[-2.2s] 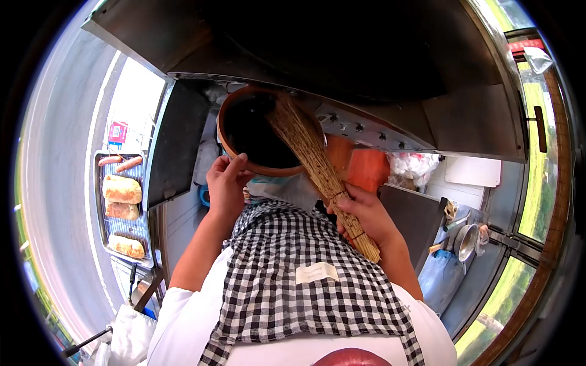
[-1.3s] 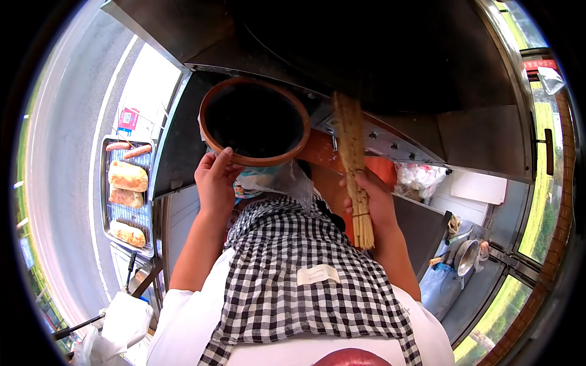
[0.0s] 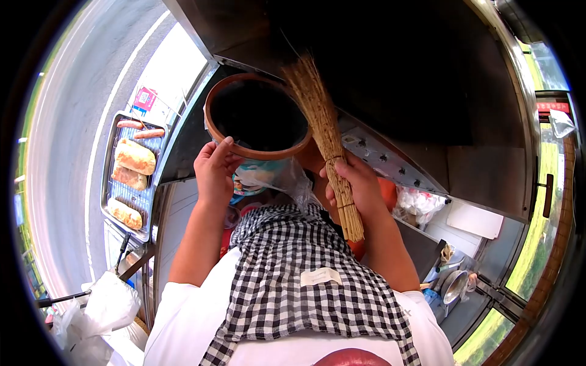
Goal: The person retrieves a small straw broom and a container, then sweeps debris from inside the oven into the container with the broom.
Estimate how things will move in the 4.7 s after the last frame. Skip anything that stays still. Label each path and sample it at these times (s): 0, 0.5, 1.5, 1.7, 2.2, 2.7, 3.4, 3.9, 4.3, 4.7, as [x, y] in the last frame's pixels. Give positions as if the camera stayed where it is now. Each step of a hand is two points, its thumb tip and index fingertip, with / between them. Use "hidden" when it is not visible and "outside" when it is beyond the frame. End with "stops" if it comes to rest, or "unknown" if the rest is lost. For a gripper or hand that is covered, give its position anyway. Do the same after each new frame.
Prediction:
small straw hand broom: [331, 146] [324, 122] [306, 109] [285, 123] [425, 135] [352, 165] [319, 173] [430, 127] [430, 84] [406, 71]
round brown-rimmed container with dark interior: [259, 116] [254, 110] [234, 99] [233, 100] [244, 106] [256, 116] [259, 128] [254, 126] [247, 128] [243, 131]
left hand: [228, 138]/[225, 142] [215, 126]/[215, 131] [201, 120]/[200, 126] [201, 120]/[200, 126] [209, 132]/[205, 137] [224, 144]/[220, 149] [229, 158]/[225, 162] [221, 159]/[218, 163] [219, 163]/[216, 166] [218, 166]/[216, 170]
right hand: [338, 162]/[328, 155] [330, 137]/[319, 132] [317, 120]/[304, 120] [301, 129]/[290, 129] [428, 155]/[423, 141] [365, 194]/[356, 175] [344, 206]/[345, 175] [431, 141]/[427, 128] [429, 79]/[420, 81] [409, 70]/[400, 73]

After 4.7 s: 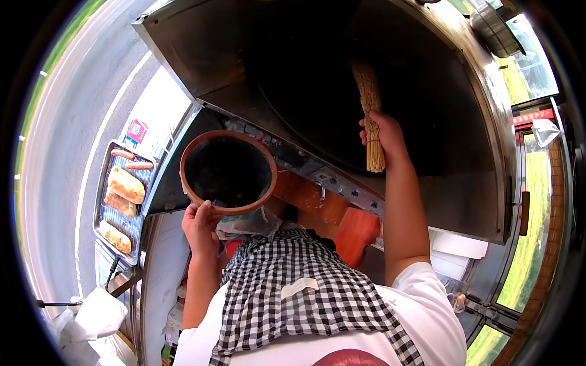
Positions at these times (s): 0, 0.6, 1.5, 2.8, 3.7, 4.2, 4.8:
small straw hand broom: [371, 113] [374, 106] [323, 179] [387, 162] [348, 123] [370, 142] [354, 101]
round brown-rimmed container with dark interior: [228, 172] [235, 167] stops
left hand: [206, 202]/[204, 205] [212, 196]/[209, 200] [215, 193]/[213, 195] [213, 195]/[210, 198] [208, 195]/[207, 197] [210, 193]/[208, 197] [213, 194]/[212, 197]
right hand: [373, 113]/[366, 115] [373, 103]/[367, 105] [342, 202]/[341, 186] [388, 175]/[387, 165] [354, 132]/[348, 130] [374, 155]/[370, 145] [353, 100]/[349, 102]

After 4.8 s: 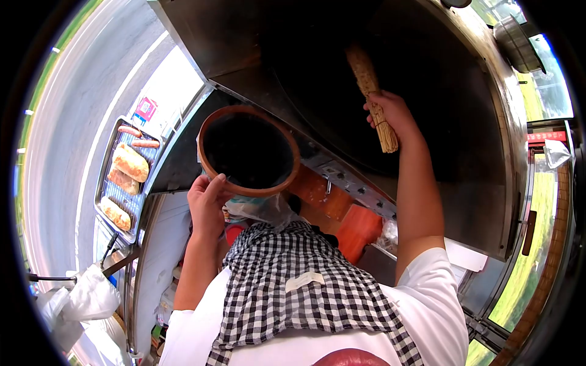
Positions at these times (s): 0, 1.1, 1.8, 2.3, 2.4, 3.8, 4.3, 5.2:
small straw hand broom: [372, 96] [420, 134] [362, 109] [369, 150] [371, 154] [394, 187] [396, 148] [387, 95]
right hand: [372, 95]/[367, 97] [420, 133]/[413, 133] [364, 111]/[358, 110] [375, 172]/[372, 154] [374, 178]/[372, 162] [393, 200]/[389, 194] [399, 154]/[391, 151] [387, 92]/[381, 96]

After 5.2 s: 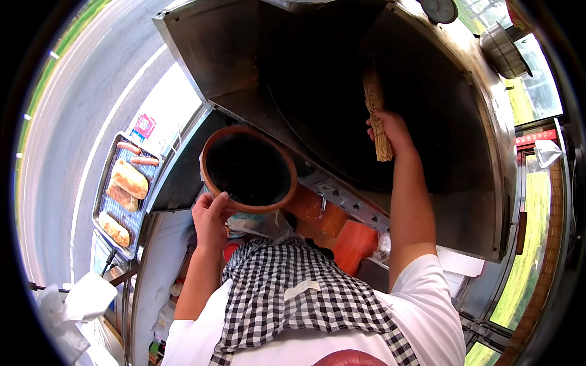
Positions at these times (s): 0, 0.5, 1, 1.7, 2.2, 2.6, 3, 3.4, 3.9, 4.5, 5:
small straw hand broom: [376, 113] [378, 135] [365, 158] [355, 197] [348, 189] [377, 151] [371, 122] [314, 165] [340, 143] [384, 130] [329, 136]
round brown-rimmed container with dark interior: [249, 169] [248, 168] [247, 168] [252, 168] [254, 168] [252, 169] [251, 168] [249, 166] [248, 165] [235, 159] [237, 157]
left hand: [224, 193]/[220, 198] [223, 190]/[221, 196] [224, 191]/[221, 197] [227, 192]/[224, 194] [228, 191]/[225, 194] [228, 192]/[225, 196] [228, 192]/[225, 197] [225, 189]/[222, 193] [222, 186]/[220, 191] [210, 181]/[208, 186] [212, 180]/[209, 184]
right hand: [375, 110]/[371, 114] [376, 139]/[371, 136] [369, 174]/[366, 163] [364, 221]/[360, 210] [363, 217]/[358, 200] [384, 156]/[376, 154] [374, 123]/[367, 123] [330, 181]/[322, 170] [350, 160]/[344, 151] [386, 130]/[380, 130] [344, 140]/[337, 139]

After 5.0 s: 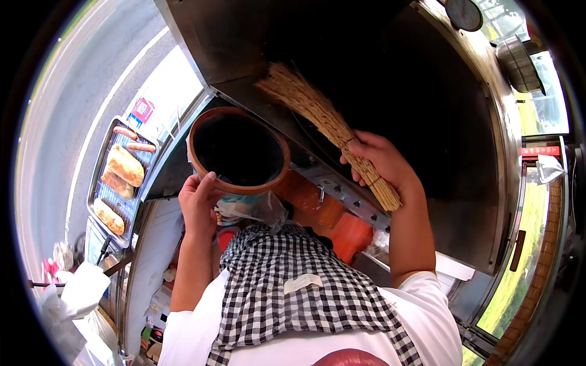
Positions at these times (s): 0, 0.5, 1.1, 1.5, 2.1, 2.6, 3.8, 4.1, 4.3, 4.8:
small straw hand broom: [339, 135] [333, 159] [325, 171] [404, 149] [396, 120] [327, 153] [384, 127] [372, 120] [325, 153] [361, 167]
round brown-rimmed container with dark interior: [239, 150] [243, 149] [242, 150] [242, 154] [245, 157] [246, 155] [248, 156] stops
left hand: [211, 173]/[208, 177] [215, 171]/[212, 175] [214, 173]/[212, 178] [215, 177]/[210, 180] [217, 180]/[214, 185] stops
right hand: [354, 141]/[346, 138] [352, 179]/[343, 166] [344, 195]/[338, 180] [404, 151]/[397, 148] [399, 117]/[391, 116] [341, 171]/[333, 159] [388, 126]/[378, 125] [374, 118]/[366, 119] [340, 161]/[330, 157] [374, 188]/[366, 174]

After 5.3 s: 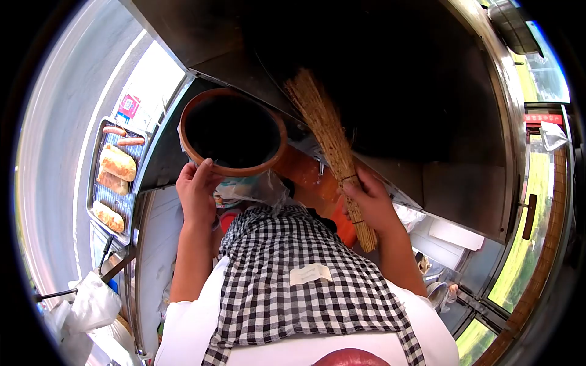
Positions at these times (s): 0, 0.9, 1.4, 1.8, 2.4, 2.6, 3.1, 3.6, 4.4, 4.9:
small straw hand broom: [339, 156] [413, 125] [294, 173] [298, 182] [359, 153] [395, 158] [359, 167] [386, 152] [350, 103] [364, 88]
round brown-rimmed container with dark interior: [233, 132] [242, 148] [237, 147] [239, 147] [238, 146] [240, 145] [256, 145] [251, 143] [236, 140] [233, 141]
left hand: [207, 160]/[205, 163] [212, 176]/[209, 179] [215, 168]/[212, 172] [216, 168]/[213, 172] [214, 170]/[211, 173] [213, 171]/[212, 174] [224, 169]/[222, 172] [219, 167]/[217, 171] [209, 171]/[207, 173] [207, 171]/[204, 175]
right hand: [345, 185]/[345, 166] [417, 124]/[407, 125] [317, 200]/[310, 181] [315, 207]/[317, 182] [364, 184]/[364, 167] [393, 177]/[392, 166] [363, 201]/[363, 181] [383, 172]/[383, 160] [359, 113]/[348, 111] [368, 91]/[358, 91]

